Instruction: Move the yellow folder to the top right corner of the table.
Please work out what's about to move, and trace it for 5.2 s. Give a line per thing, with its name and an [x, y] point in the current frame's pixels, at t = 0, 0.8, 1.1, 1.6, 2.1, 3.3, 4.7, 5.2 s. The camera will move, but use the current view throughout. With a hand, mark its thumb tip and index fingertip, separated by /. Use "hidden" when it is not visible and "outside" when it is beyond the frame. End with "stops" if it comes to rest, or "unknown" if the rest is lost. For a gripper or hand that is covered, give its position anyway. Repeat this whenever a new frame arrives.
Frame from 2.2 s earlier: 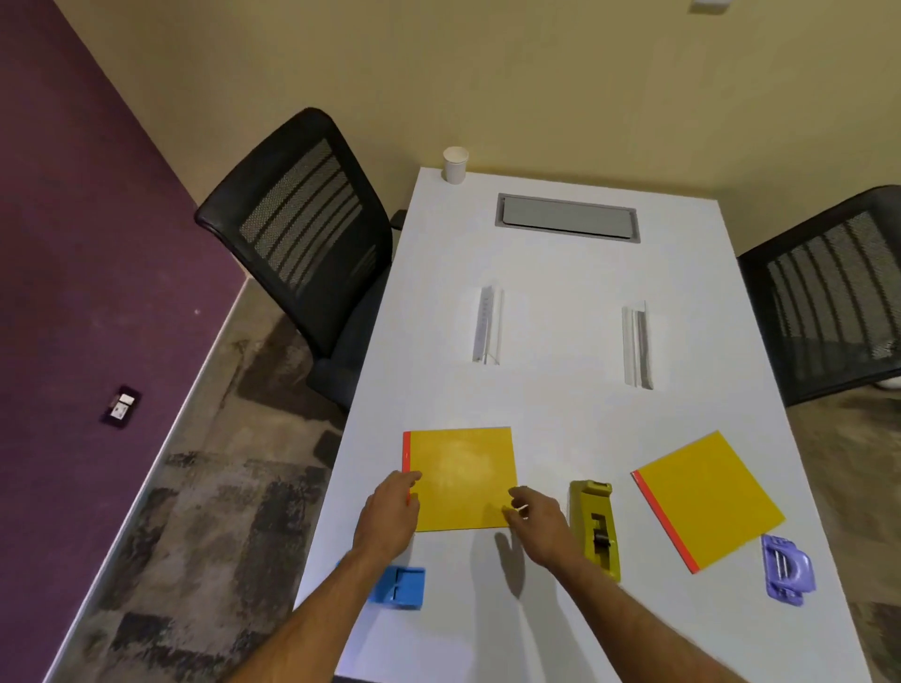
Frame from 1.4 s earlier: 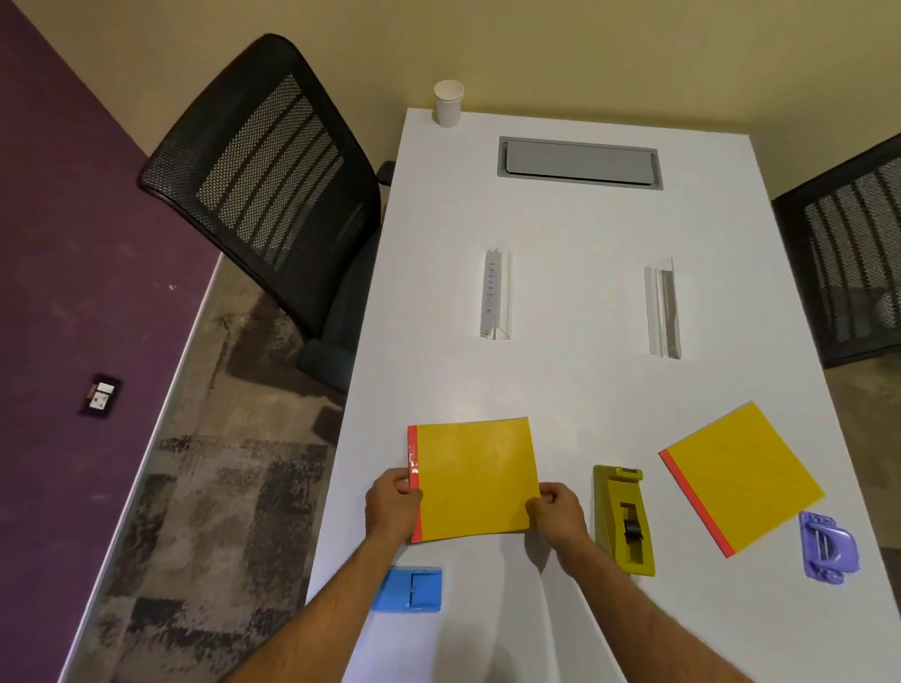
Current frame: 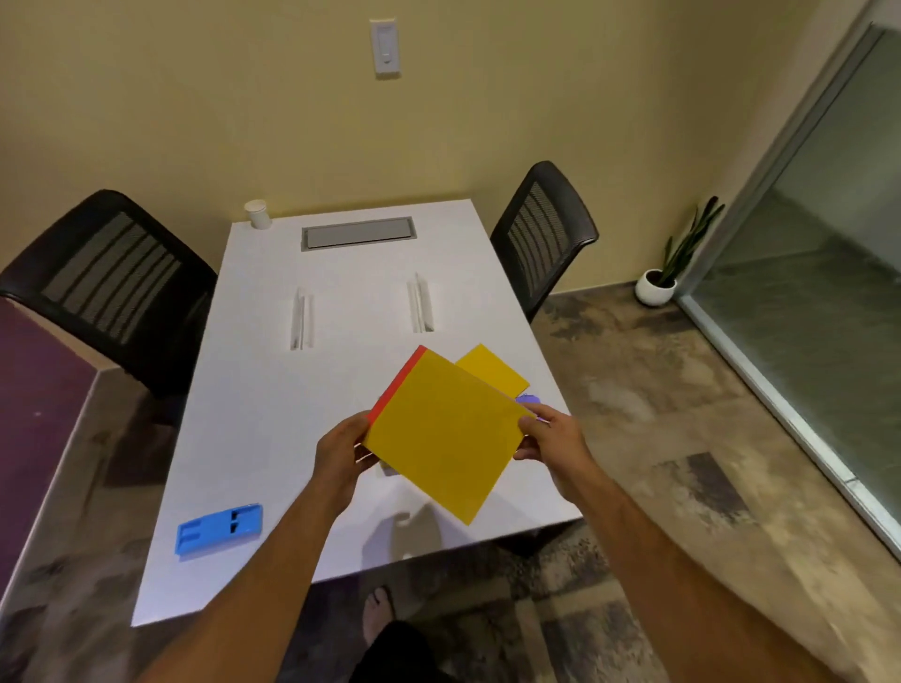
yellow folder with red spine: [448, 434] [571, 348] [592, 317] [611, 274] [569, 210] [475, 161] [436, 215] [436, 216]
left hand: [367, 420]/[380, 419] [517, 320]/[523, 325] [543, 298]/[548, 301] [572, 259]/[570, 262] [539, 203]/[538, 201] [492, 161]/[475, 158] [447, 216]/[445, 212] [445, 214]/[440, 219]
right hand: [525, 425]/[516, 413] [649, 356]/[640, 355] [664, 320]/[658, 320] [680, 255]/[673, 255] [625, 185]/[620, 183] [507, 139]/[500, 141] [460, 202]/[455, 202] [465, 201]/[464, 199]

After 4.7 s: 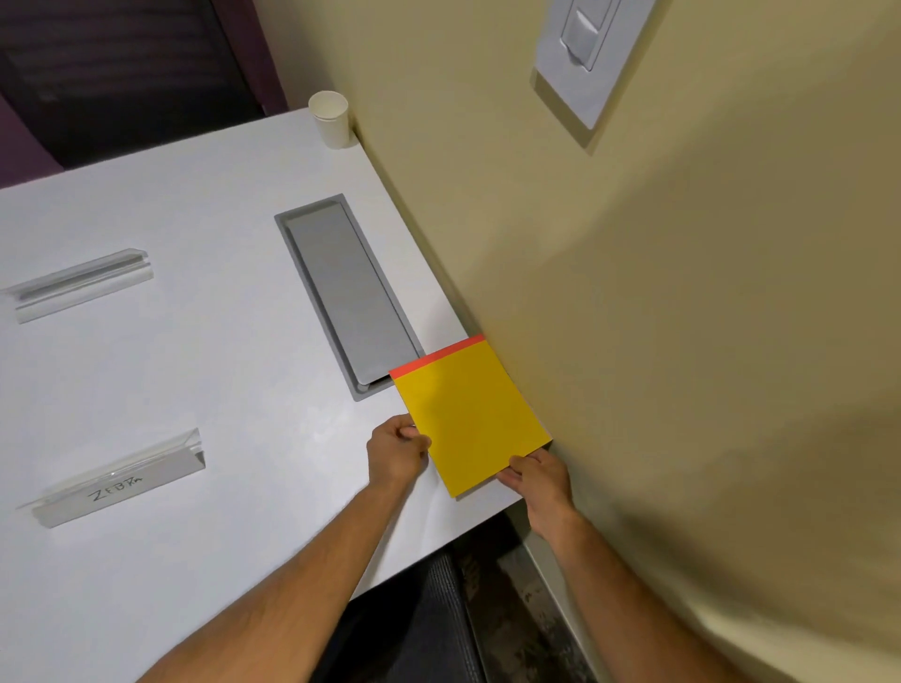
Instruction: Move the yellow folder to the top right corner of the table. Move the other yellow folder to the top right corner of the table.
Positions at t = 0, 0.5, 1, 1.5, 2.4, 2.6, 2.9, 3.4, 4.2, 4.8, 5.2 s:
left hand: [421, 454]/[423, 446] [418, 450]/[413, 439] [328, 560]/[316, 506] outside unknown
right hand: [512, 464]/[506, 452] [512, 477]/[510, 475] [417, 551]/[420, 487] outside unknown

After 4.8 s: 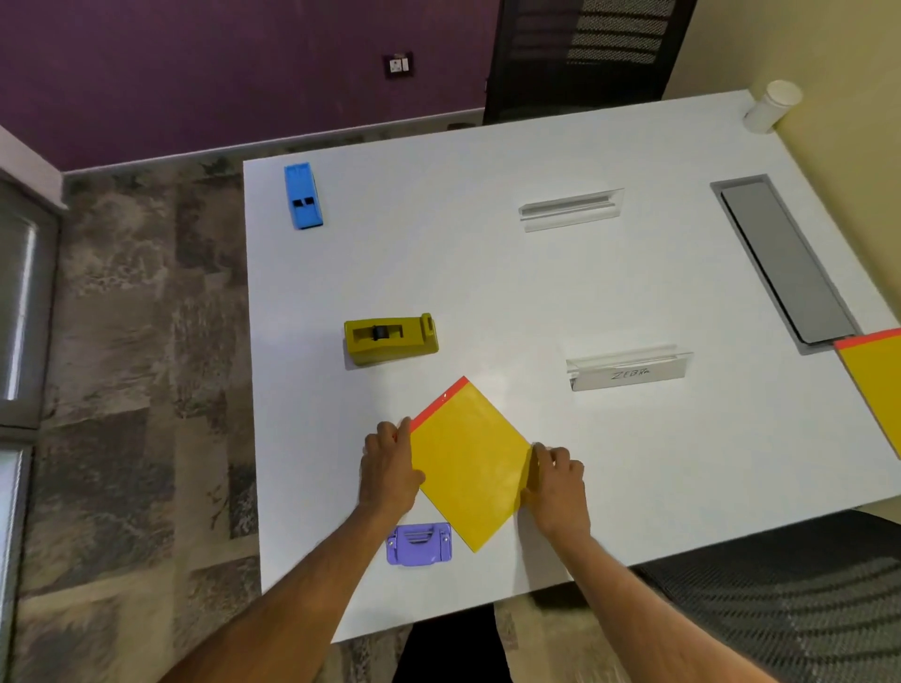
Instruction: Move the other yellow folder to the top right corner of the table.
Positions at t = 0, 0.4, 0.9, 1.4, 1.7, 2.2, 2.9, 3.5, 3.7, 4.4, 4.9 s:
yellow folder with red spine: [470, 462] [473, 460] [508, 435] [637, 471] [771, 539] outside outside outside outside [896, 399] [877, 395]
left hand: [425, 473]/[404, 421] [413, 439]/[409, 433] [429, 399]/[440, 394] [556, 436]/[587, 440] [715, 526]/[751, 512] outside outside outside outside outside [893, 414]/[883, 380]
right hand: [539, 487]/[539, 450] [553, 468]/[544, 465] [610, 482]/[622, 467] [778, 562]/[765, 539] outside outside outside outside outside outside outside

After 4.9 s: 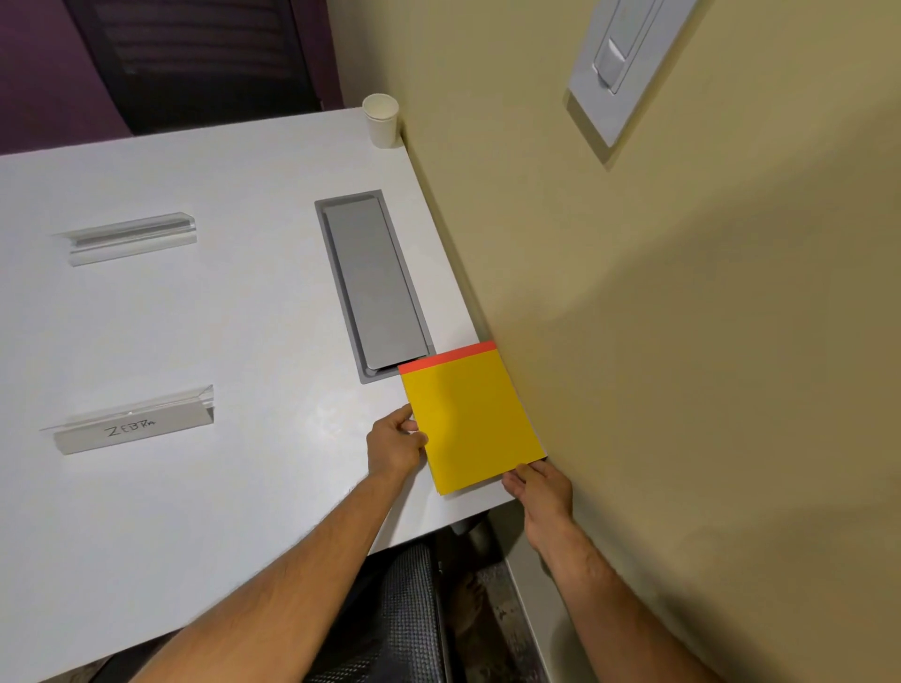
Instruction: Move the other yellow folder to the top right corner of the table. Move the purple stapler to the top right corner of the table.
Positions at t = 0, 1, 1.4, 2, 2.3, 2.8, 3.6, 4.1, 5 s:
left hand: [416, 445]/[418, 408] [388, 486]/[368, 443] outside/[65, 630] outside unknown
right hand: [514, 472]/[514, 472] [414, 489]/[419, 449] [176, 657]/[174, 564] outside unknown

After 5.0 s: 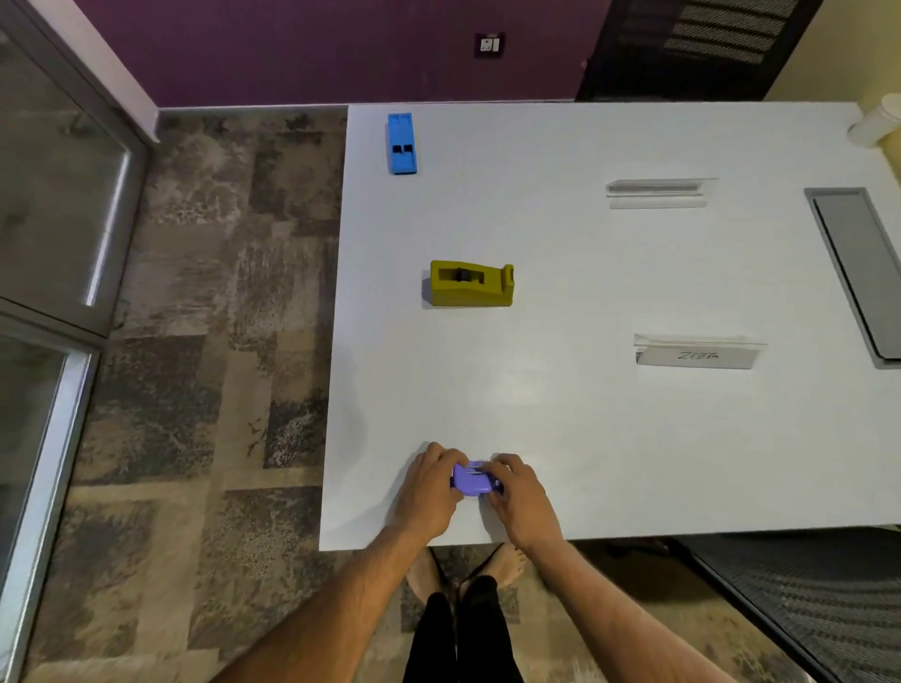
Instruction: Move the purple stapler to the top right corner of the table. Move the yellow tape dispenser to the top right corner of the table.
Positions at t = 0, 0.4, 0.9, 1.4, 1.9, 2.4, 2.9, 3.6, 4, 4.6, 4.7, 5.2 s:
purple stapler: [476, 479] [501, 483] [697, 523] outside outside outside outside outside outside stops
left hand: [457, 492]/[466, 471] [492, 479]/[493, 457] [682, 545]/[695, 523] outside outside outside outside outside outside outside outside outside
right hand: [487, 485]/[477, 472] [530, 481]/[520, 474] [768, 555]/[748, 527] outside outside outside outside outside outside outside outside outside/[767, 669]

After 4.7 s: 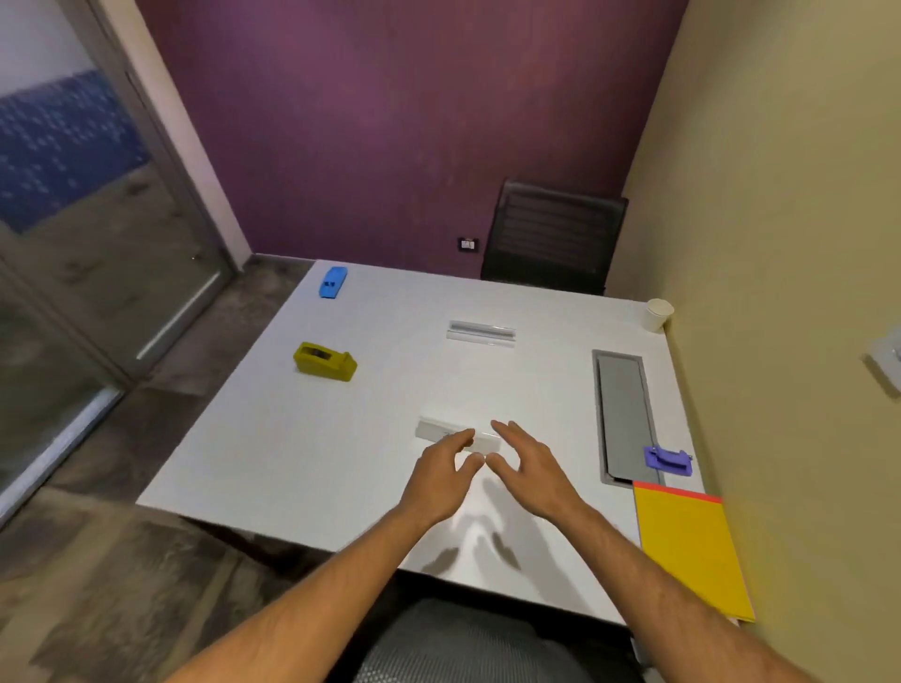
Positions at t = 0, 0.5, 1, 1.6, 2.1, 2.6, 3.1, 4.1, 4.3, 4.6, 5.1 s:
yellow tape dispenser: [325, 362] [325, 362] [325, 362] [325, 362] [325, 362] [325, 362] [325, 362] [322, 362] [319, 354] [303, 334] [254, 339]
left hand: [480, 454]/[471, 431] [178, 517]/[178, 483] outside outside [74, 324]/[92, 304] [164, 309]/[185, 292] [242, 313]/[271, 301] [294, 365]/[317, 351] [292, 354]/[314, 342] [271, 331]/[299, 315] [219, 340]/[251, 320]
right hand: [491, 454]/[494, 422] [184, 523]/[203, 473] outside outside/[25, 355] [56, 322]/[99, 301] [147, 304]/[187, 291] [241, 316]/[274, 314] [336, 360]/[348, 363] [332, 354]/[342, 357] [307, 337]/[320, 341] [248, 344]/[268, 347]

